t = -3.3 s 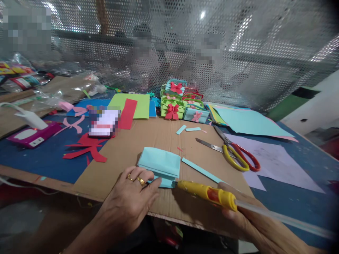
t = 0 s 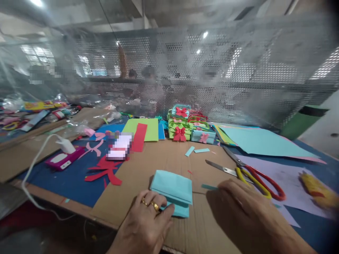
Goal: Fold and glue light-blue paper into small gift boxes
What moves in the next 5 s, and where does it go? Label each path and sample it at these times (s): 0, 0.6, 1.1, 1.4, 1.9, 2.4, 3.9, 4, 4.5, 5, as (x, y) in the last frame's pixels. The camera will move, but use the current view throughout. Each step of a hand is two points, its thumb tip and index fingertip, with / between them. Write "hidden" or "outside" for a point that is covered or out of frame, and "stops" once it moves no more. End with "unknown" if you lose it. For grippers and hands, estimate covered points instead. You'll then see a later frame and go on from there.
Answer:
long light-blue paper strip: (213, 188) (208, 214) (203, 219) (200, 214) (270, 236) (266, 235) (264, 235) stops
left hand: (166, 216)/(177, 208) (167, 216)/(177, 209) (167, 218)/(176, 208) (168, 219)/(176, 209) (168, 219)/(176, 208) (168, 219)/(175, 207) (178, 224)/(186, 209) (178, 224)/(186, 208) (181, 225)/(186, 208) (182, 227)/(187, 209)
right hand: (221, 194)/(225, 206) (219, 221)/(215, 223) (213, 220)/(209, 223) (213, 219)/(207, 221) (212, 227)/(198, 214) (203, 225)/(192, 218) (199, 228)/(192, 219) (199, 229)/(192, 219) (197, 225)/(190, 217) (196, 227)/(188, 213)

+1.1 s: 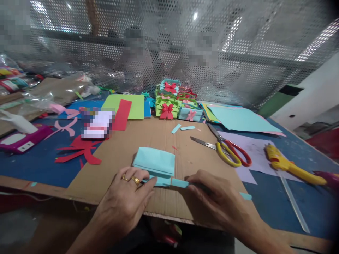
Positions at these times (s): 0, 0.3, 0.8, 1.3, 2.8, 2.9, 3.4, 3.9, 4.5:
long light-blue paper strip: (183, 184) (181, 181) (234, 191) (231, 190) stops
left hand: (149, 188)/(158, 179) (150, 189)/(158, 179) (150, 189)/(158, 179) (150, 189)/(158, 178) (159, 192)/(168, 179) (160, 192)/(168, 178) (162, 192)/(168, 178) (163, 193)/(169, 179) (163, 186)/(169, 178)
right hand: (191, 185)/(187, 188) (191, 185)/(185, 187) (190, 191)/(178, 182) (182, 190)/(173, 185) (178, 193)/(173, 186) (178, 193)/(172, 186) (176, 191)/(171, 185) (176, 193)/(170, 181) (189, 200)/(179, 188)

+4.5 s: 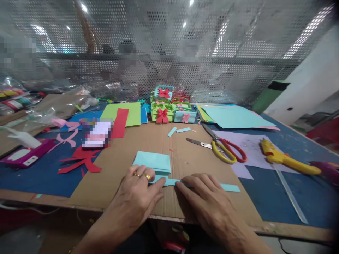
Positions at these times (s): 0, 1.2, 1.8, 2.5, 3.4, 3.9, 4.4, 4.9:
light-blue folded paper box: (153, 166) (203, 187) (207, 206) (209, 221) (206, 231) (199, 225) (189, 222) (183, 194)
long light-blue paper strip: (225, 187) (236, 102) (216, 134) (232, 132) (229, 133) (241, 134) (255, 228) (180, 237)
left hand: (161, 188)/(167, 180) (196, 168)/(190, 165) (207, 179)/(200, 169) (214, 189)/(208, 186) (204, 188)/(191, 180) (196, 180)/(188, 186) (187, 171)/(184, 174) (179, 165)/(184, 164)
right hand: (185, 199)/(176, 188) (223, 189)/(223, 160) (224, 187)/(211, 164) (212, 186)/(207, 173) (200, 185)/(201, 193) (214, 160)/(214, 169) (207, 190)/(191, 190) (189, 211)/(175, 193)

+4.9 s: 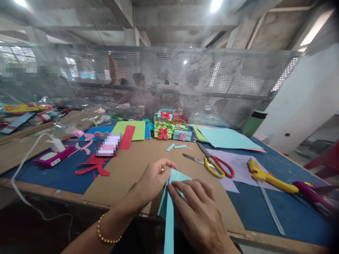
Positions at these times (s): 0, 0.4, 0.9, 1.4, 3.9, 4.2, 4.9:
yellow hot glue gun: (263, 175) (263, 175) (263, 175) (263, 175) hidden (202, 182) (198, 181)
light-blue folded paper box: (174, 190) (177, 186) (179, 181) (189, 184) (159, 190) stops
long light-blue paper strip: (169, 222) (169, 225) (166, 222) (221, 188) (179, 175) (174, 173) (171, 174)
left hand: (173, 170)/(177, 170) (172, 170)/(179, 170) (171, 166)/(178, 165) (177, 162)/(176, 163) (161, 177)/(163, 173) stops
right hand: (177, 200)/(168, 188) (175, 202)/(168, 187) (177, 212)/(165, 195) (203, 181)/(194, 176) unknown

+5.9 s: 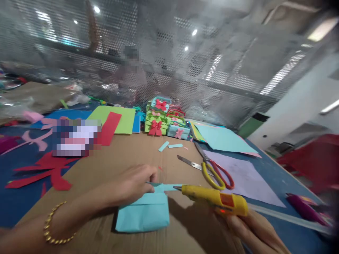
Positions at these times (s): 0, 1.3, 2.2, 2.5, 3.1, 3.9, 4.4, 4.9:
yellow hot glue gun: (220, 200) (245, 177) stops
light-blue folded paper box: (144, 212) (145, 207) (139, 197) (142, 207) (142, 209) (142, 212) (142, 212) (141, 218)
long light-blue paper strip: (169, 188) (174, 186) (169, 178) (169, 185) (160, 183) (160, 186) (159, 186) (161, 189)
left hand: (148, 190)/(148, 187) (151, 188)/(152, 181) (150, 179)/(148, 176) (154, 185)/(153, 184) (153, 189)/(156, 191) (152, 190)/(158, 194) (153, 191)/(158, 195) (155, 197)/(161, 198)
right hand: (220, 214)/(210, 208) (221, 177)/(210, 169) (182, 185)/(175, 183) (178, 180)/(174, 186) (164, 182)/(169, 189) (162, 185)/(168, 189) (162, 185)/(168, 190) (161, 191)/(165, 195)

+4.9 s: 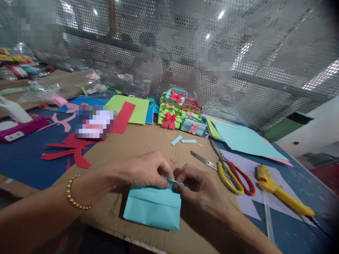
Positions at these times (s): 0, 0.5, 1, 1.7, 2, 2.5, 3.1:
light-blue folded paper box: (153, 206) (152, 206) (152, 196) (153, 204) stops
left hand: (169, 189)/(174, 191) (173, 187)/(172, 190) (171, 179)/(169, 182) (173, 185)/(172, 188) (173, 185)/(173, 189) (171, 183)/(169, 187) (168, 183)/(166, 189)
right hand: (174, 184)/(178, 189) (175, 182)/(178, 190) (183, 174)/(184, 181) (175, 181)/(180, 191) (175, 181)/(182, 193) (180, 181)/(182, 193) (179, 181)/(181, 194)

